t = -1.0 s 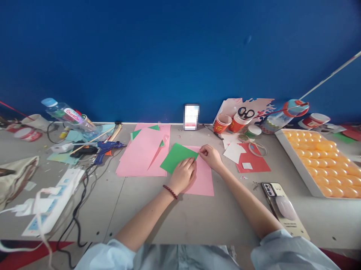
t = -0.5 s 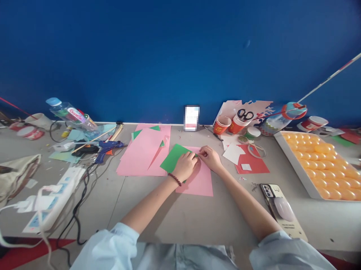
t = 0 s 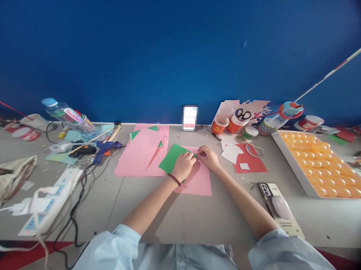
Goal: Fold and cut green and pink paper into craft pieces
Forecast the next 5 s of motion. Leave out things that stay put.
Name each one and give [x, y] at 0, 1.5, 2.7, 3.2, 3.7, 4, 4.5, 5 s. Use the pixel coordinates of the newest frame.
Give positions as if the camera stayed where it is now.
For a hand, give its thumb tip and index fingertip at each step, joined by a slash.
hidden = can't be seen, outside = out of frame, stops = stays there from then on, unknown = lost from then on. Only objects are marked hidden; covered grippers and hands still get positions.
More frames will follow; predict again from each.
left hand: [193, 161]/[193, 164] [179, 183]/[180, 190] [191, 169]/[195, 163] [191, 169]/[195, 163] [190, 168]/[195, 164] [191, 164]/[194, 162] [190, 164]/[191, 169] [184, 175]/[186, 179]

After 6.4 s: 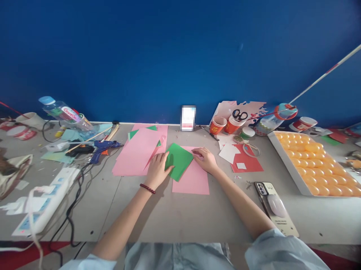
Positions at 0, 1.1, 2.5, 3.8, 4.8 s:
green paper sheet: [179, 161] [178, 169] [177, 172] [180, 178] [179, 177]
left hand: [173, 165]/[171, 153] [175, 168]/[168, 149] [172, 164]/[172, 160] [189, 156]/[188, 159] [189, 154]/[188, 159]
right hand: [194, 155]/[191, 152] [191, 163]/[188, 156] [191, 166]/[195, 162] [189, 156]/[191, 156] [191, 154]/[191, 155]

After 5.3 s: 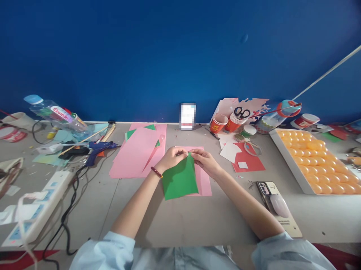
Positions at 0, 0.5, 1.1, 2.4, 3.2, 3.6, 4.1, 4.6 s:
left hand: [189, 154]/[187, 159] [190, 156]/[185, 162] [190, 155]/[189, 159] [188, 160]/[186, 160] [188, 160]/[186, 156] [188, 162]/[186, 160] [187, 160]/[185, 158] [185, 158]/[183, 154]

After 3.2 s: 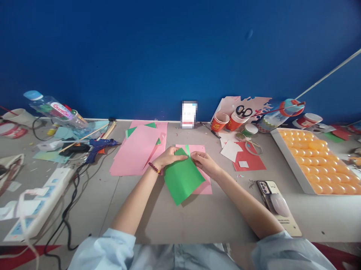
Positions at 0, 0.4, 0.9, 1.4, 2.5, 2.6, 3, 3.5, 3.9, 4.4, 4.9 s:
green paper sheet: [183, 178] [182, 176] [182, 176] [181, 175] [176, 162] stops
left hand: [189, 159]/[187, 154] [189, 161]/[187, 158] [188, 159]/[185, 156] [186, 156]/[184, 153] [193, 173]/[194, 162] [193, 176]/[194, 164] [193, 179]/[193, 163] [192, 179]/[192, 167] [190, 177]/[191, 168] stops
right hand: [190, 155]/[191, 158] [190, 156]/[191, 159] [191, 154]/[191, 158] [190, 155]/[192, 159] [195, 160]/[191, 157] [195, 163]/[190, 160] [195, 169]/[188, 160] [195, 171]/[188, 164] [195, 171]/[189, 166] [196, 172]/[188, 167] [196, 171]/[188, 163]

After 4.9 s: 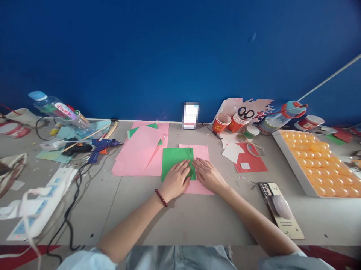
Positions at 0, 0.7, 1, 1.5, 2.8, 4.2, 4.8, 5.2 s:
green paper sheet: [177, 161] [177, 162] [177, 162] [183, 160] [180, 190] [183, 191] stops
left hand: [190, 177]/[193, 169] [189, 177]/[194, 170] [195, 182]/[194, 169] [189, 176]/[195, 173] [189, 164]/[187, 169] stops
right hand: [198, 172]/[190, 164] [198, 171]/[191, 164] [201, 169]/[192, 160] [198, 172]/[191, 172] [190, 163]/[192, 166] stops

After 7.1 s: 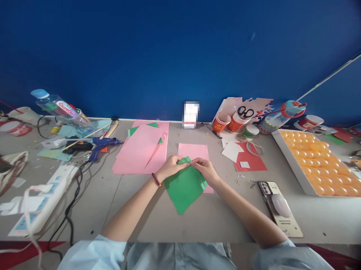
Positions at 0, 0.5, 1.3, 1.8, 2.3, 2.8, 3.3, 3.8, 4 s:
green paper sheet: [184, 186] [184, 185] [185, 184] [183, 185] [184, 184] [184, 183] [183, 183] [186, 181] [186, 174]
narrow green paper strip: hidden [193, 163] [190, 160] [191, 160] [189, 159] [190, 159] [192, 156] [194, 154] [193, 153]
left hand: [190, 164]/[183, 168] [191, 162]/[180, 167] [191, 164]/[185, 163] [191, 167]/[186, 167] [189, 166]/[182, 161] [188, 164]/[184, 162] [187, 165]/[183, 160] [187, 164]/[183, 163] [185, 158]/[181, 161]
right hand: [191, 162]/[191, 165] [191, 161]/[191, 163] [192, 162]/[192, 164] [191, 162]/[191, 165] [192, 162]/[192, 165] [192, 162]/[191, 165] [195, 159]/[191, 162] [197, 158]/[193, 157] [202, 159]/[194, 155]

